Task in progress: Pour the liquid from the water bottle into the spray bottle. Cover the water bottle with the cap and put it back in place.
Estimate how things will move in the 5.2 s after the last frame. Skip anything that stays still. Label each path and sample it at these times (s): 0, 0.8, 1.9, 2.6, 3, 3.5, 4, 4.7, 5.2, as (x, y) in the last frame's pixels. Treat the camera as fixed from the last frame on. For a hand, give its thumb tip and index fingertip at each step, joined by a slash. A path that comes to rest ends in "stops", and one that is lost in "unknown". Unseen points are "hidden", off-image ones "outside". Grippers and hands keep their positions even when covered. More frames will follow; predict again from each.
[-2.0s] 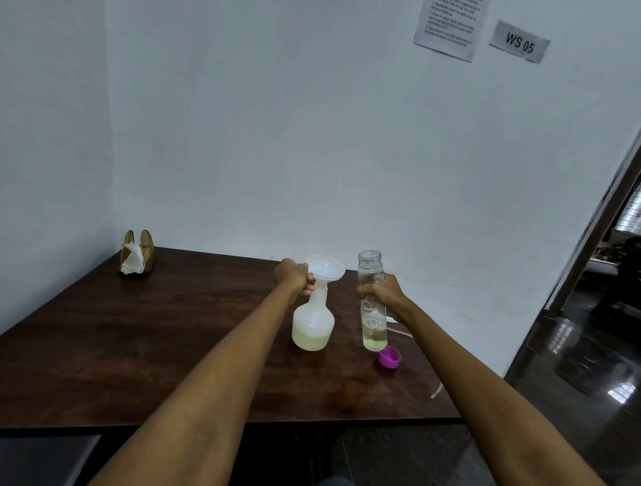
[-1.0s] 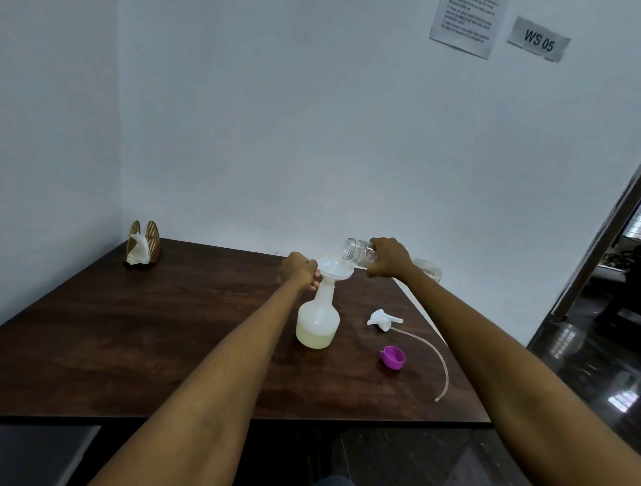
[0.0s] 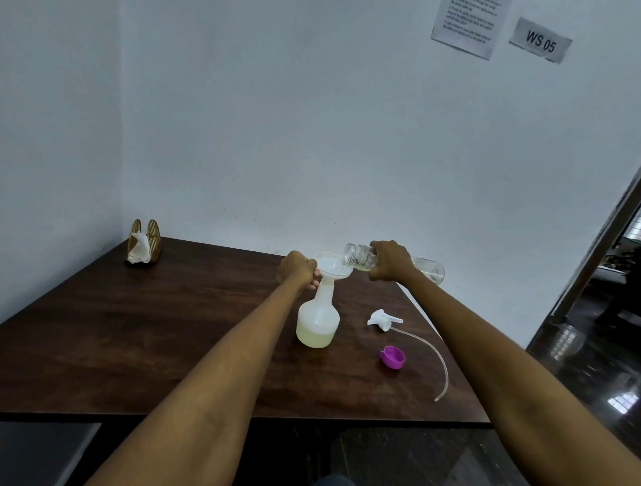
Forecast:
clear water bottle: (394, 264) (395, 263) (372, 310) (238, 307) (254, 303) (242, 302) stops
purple bottle cap: (393, 357) (393, 357) (393, 357) (393, 357) (393, 357) (393, 357) (382, 355) (351, 357) (267, 233)
left hand: (309, 264)/(317, 275) (309, 264)/(317, 276) (310, 255)/(309, 277) (248, 326)/(241, 308) (261, 316)/(252, 302) (258, 318)/(239, 306) (259, 316)/(240, 305) (260, 317)/(241, 307) (257, 312)/(238, 303)
right hand: (375, 272)/(376, 260) (376, 271)/(376, 260) (360, 305)/(359, 295) (213, 298)/(230, 285) (234, 302)/(254, 282) (291, 346)/(297, 346) (382, 357)/(388, 347) (345, 359)/(348, 353) (257, 239)/(269, 228)

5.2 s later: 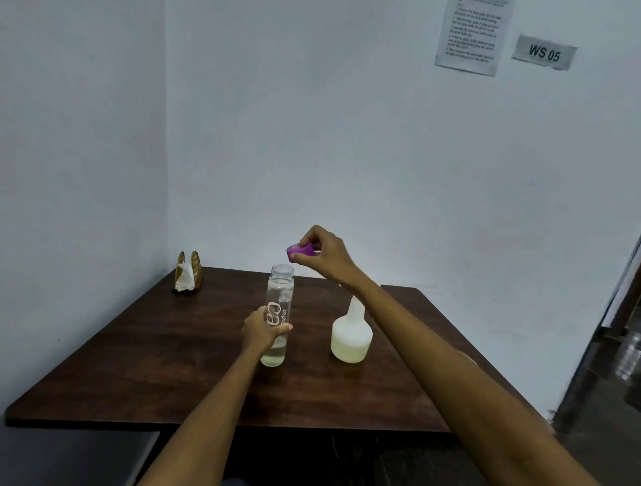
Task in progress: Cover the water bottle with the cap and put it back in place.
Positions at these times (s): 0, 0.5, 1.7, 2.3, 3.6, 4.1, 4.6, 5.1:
purple bottle cap: (301, 253) (278, 268) stops
right hand: (292, 258)/(302, 247) (285, 274)/(269, 266) (286, 275)/(271, 266) (270, 282)/(275, 266) (271, 235)/(290, 254) (273, 269)/(273, 254) (264, 276)/(269, 263) (267, 277)/(273, 270)

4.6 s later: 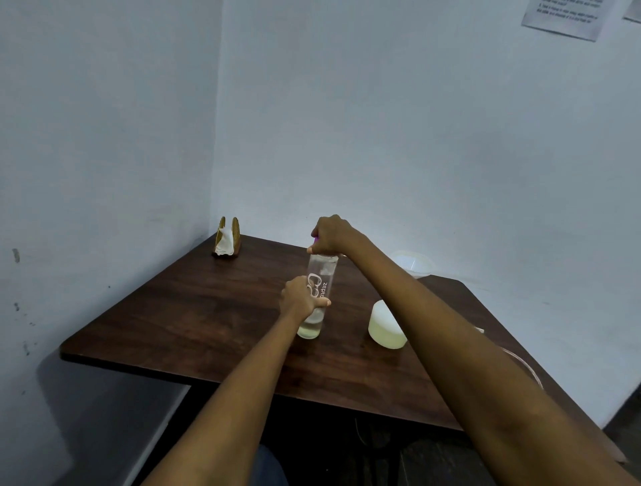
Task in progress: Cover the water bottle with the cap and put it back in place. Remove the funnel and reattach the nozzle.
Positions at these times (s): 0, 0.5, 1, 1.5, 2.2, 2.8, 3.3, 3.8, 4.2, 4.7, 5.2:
clear water bottle: (317, 290) (316, 290) (319, 292) (297, 247) (284, 229) stops
purple bottle cap: (319, 243) (324, 244) (329, 246) (306, 209) (289, 200) stops
left hand: (331, 300)/(311, 289) (330, 302)/(309, 292) (332, 303)/(315, 291) (299, 265)/(292, 245) (275, 250)/(273, 226) (279, 261)/(281, 247) (323, 302)/(317, 280) (373, 322)/(364, 298) (409, 307)/(386, 284) (409, 309)/(393, 306) (409, 309)/(393, 306)
right hand: (309, 247)/(315, 235) (312, 248)/(318, 242) (312, 274)/(338, 259) (289, 248)/(299, 238) (278, 235)/(289, 224) (279, 244)/(293, 237) (367, 244)/(380, 243) (413, 254)/(410, 254) (424, 248)/(436, 267) (426, 259)/(426, 260) (437, 263)/(425, 261)

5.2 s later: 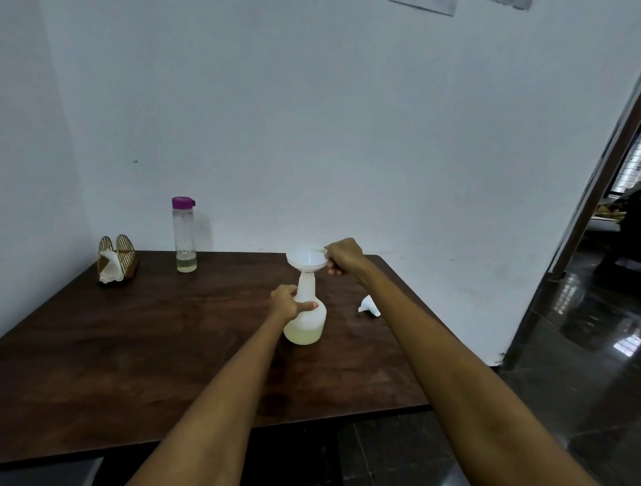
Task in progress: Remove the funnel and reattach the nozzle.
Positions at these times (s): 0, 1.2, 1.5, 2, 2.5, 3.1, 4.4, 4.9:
white plastic funnel: (306, 260) (309, 249) (319, 236) (310, 245) (262, 241) (229, 264) (235, 266) (235, 266)
left hand: (316, 302)/(298, 304) (317, 302)/(300, 304) (316, 302)/(300, 300) (316, 302)/(299, 297) (240, 302)/(232, 296) (163, 290)/(161, 288) (309, 313)/(285, 285) (319, 307)/(301, 300)
right hand: (332, 254)/(321, 254) (334, 247)/(327, 249) (341, 234)/(334, 233) (332, 238)/(327, 238) (283, 232)/(280, 232) (229, 303)/(224, 293) (356, 292)/(358, 288) (364, 309)/(365, 306)

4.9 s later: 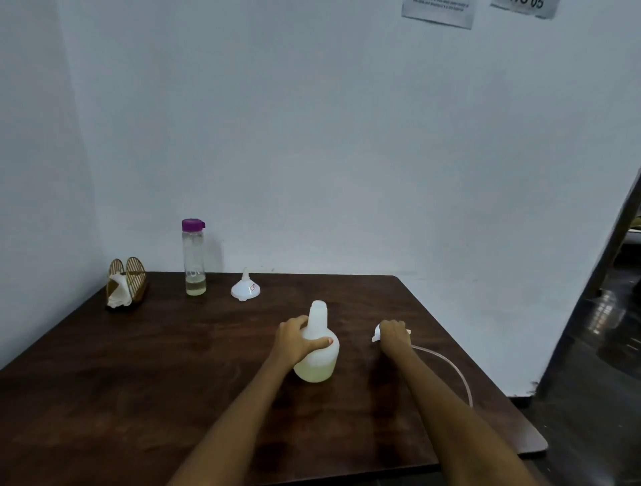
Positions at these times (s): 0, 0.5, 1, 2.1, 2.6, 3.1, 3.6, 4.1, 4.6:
white spray nozzle with tube: (387, 333) (371, 335) (413, 237) (389, 180) (343, 215) (290, 242) (316, 286) (324, 284) (322, 284)
right hand: (380, 338)/(381, 334) (369, 343)/(376, 327) (399, 249)/(407, 242) (375, 206)/(382, 195) (338, 241)/(340, 228) (307, 264)/(295, 258) (313, 306)/(315, 296) (314, 299)/(325, 294) (314, 302)/(321, 301)

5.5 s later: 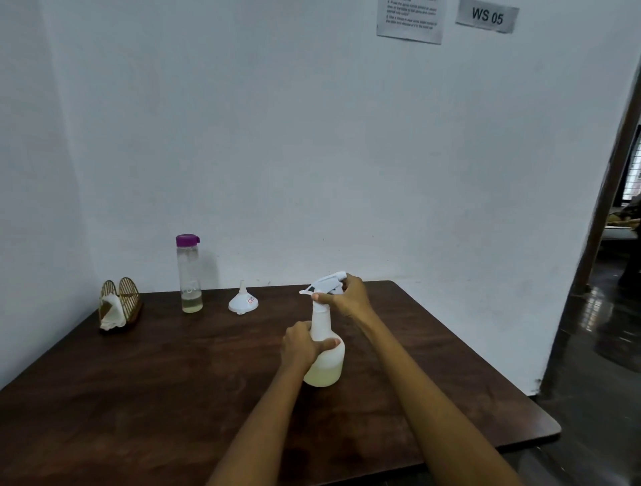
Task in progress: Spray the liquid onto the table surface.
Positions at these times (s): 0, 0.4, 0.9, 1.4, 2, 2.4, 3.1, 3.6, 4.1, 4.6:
white spray nozzle with tube: (325, 286) (320, 290) (321, 292) (320, 294) (322, 291) (329, 291) (320, 297) (336, 286) (328, 290) (327, 295)
right hand: (311, 295)/(322, 281) (327, 279)/(313, 290) (319, 306)/(317, 292) (310, 310)/(322, 278) (317, 312)/(306, 296) (325, 310)/(313, 285) (317, 326)/(311, 297) (330, 301)/(319, 286) (318, 308)/(320, 289) (312, 311)/(325, 298)

